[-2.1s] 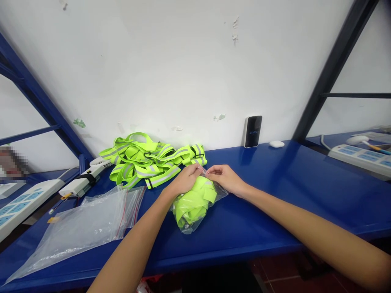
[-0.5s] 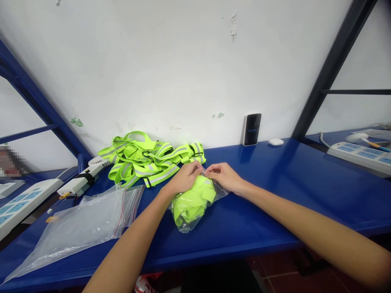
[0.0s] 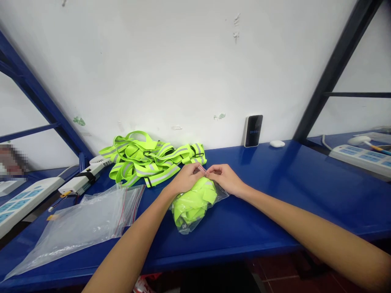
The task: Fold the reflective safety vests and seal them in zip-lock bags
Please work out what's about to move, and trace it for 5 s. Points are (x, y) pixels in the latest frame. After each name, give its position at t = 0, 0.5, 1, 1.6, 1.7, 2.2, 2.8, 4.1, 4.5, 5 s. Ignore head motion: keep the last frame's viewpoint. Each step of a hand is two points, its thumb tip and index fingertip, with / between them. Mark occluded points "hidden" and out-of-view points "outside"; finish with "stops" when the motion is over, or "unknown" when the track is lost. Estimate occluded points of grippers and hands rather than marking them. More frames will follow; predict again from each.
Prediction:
zip-lock bag with folded neon vest: (195, 203) (195, 202) (194, 203) (195, 232) (197, 229) (217, 212) (222, 210) (226, 209) (225, 204) (225, 202)
left hand: (206, 171)/(205, 176) (202, 168)/(204, 175) (204, 174)/(205, 168) (200, 191)/(197, 194) (200, 188)/(197, 191) (201, 182)/(195, 187) (206, 180)/(199, 184) (211, 180)/(202, 187) (211, 175)/(195, 183) (208, 174)/(206, 182)
right hand: (205, 175)/(206, 178) (207, 172)/(207, 177) (210, 182)/(211, 183) (203, 192)/(204, 193) (204, 189)/(208, 194) (204, 180)/(204, 181) (209, 175)/(208, 177) (208, 178)/(209, 181) (211, 173)/(207, 176) (210, 174)/(208, 179)

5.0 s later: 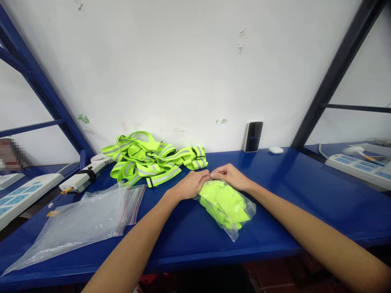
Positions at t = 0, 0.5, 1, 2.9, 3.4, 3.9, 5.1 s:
zip-lock bag with folded neon vest: (225, 205) (228, 206) (231, 197) (224, 146) stops
neon reflective strap vest: hidden hidden hidden (150, 141) (180, 160) (226, 188) (227, 198)
left hand: (210, 177)/(207, 184) (212, 175)/(209, 182) (201, 161)/(205, 169) (149, 125)/(144, 122) unknown
right hand: (212, 176)/(209, 181) (214, 173)/(213, 180) (224, 160)/(227, 167) (227, 167)/(222, 168) (223, 165)/(217, 159) (229, 153)/(211, 165) (240, 166)/(229, 150)

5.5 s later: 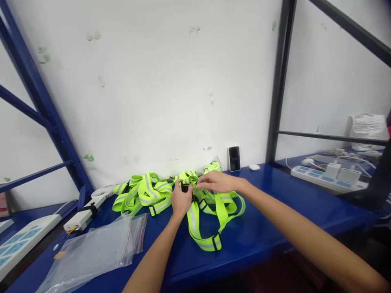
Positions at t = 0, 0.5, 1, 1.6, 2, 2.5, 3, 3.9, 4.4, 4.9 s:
neon reflective strap vest: (211, 210) (202, 205) (201, 204) (208, 192) (210, 192) (207, 196) (204, 199) (204, 194) (206, 192) (209, 192)
left hand: (190, 186)/(185, 182) (180, 184)/(186, 180) (167, 182)/(179, 176) (199, 188)/(197, 184) (201, 190)/(194, 179) (192, 187)/(192, 176) (188, 190)/(197, 179) (196, 186)/(189, 177) (199, 186)/(197, 181) (199, 188)/(196, 178)
right hand: (198, 190)/(197, 190) (188, 198)/(188, 171) (188, 213)/(184, 191) (205, 190)/(198, 179) (203, 188)/(201, 185) (195, 200)/(192, 194) (192, 202)/(191, 195) (201, 175)/(195, 174) (203, 174)/(206, 166) unknown

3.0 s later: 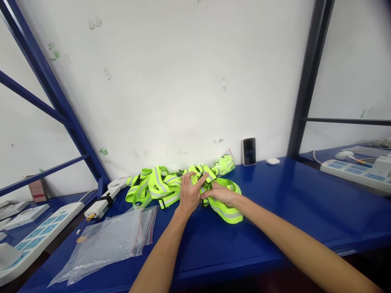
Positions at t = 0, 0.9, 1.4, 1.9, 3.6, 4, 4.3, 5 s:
neon reflective strap vest: (214, 194) (214, 189) (216, 186) (219, 186) (217, 183) (220, 186) (225, 192) (218, 173)
left hand: (196, 183)/(206, 173) (205, 180)/(198, 170) (209, 180)/(207, 175) (209, 182)/(205, 172) (202, 177)/(203, 170) (224, 192)/(208, 172) (228, 199)/(216, 176) (207, 181)/(197, 163)
right hand: (201, 196)/(200, 189) (210, 169)/(204, 167) (212, 167)/(217, 158) unknown

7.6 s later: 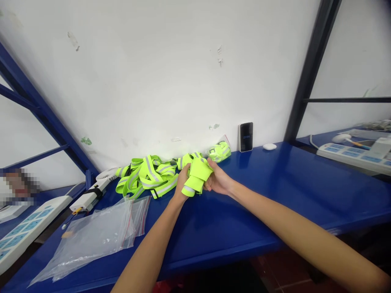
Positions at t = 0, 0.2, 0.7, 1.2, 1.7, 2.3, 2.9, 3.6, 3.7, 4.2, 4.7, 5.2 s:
neon reflective strap vest: (197, 176) (198, 175) (200, 172) (201, 171) (201, 165) (193, 180) (194, 181) (192, 181) (191, 180) (195, 176) (196, 175) (194, 178)
right hand: (204, 159)/(198, 173) (200, 169)/(198, 169) (203, 158)/(201, 159) (197, 166)/(198, 161) (204, 163)/(206, 148) (193, 196)/(186, 173) (195, 190)/(191, 162) (190, 192)/(193, 175) (191, 192)/(195, 174) (196, 186)/(202, 172) (191, 187)/(203, 173) (194, 190)/(190, 167)

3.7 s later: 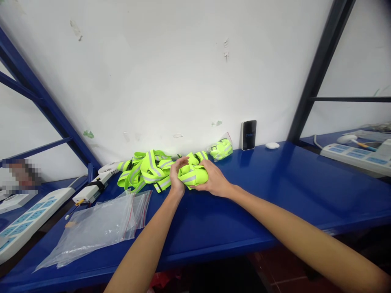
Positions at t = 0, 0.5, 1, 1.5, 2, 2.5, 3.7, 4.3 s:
empty clear zip-lock bag: (92, 226) (92, 226) (92, 226) (92, 226) (92, 226) (92, 226) (92, 226) (103, 223)
left hand: (178, 161)/(188, 159) (200, 171)/(200, 161) (199, 171)/(198, 166) (192, 171)/(189, 167) (192, 169)/(190, 165) (198, 168)/(200, 162) (189, 163)/(193, 168) (136, 226)/(137, 183)
right hand: (192, 187)/(197, 170) (197, 182)/(203, 168) (192, 182)/(205, 169) (195, 186)/(192, 162) (194, 181)/(198, 170) (196, 178)/(197, 169) (194, 179)/(191, 162) (192, 176)/(190, 166)

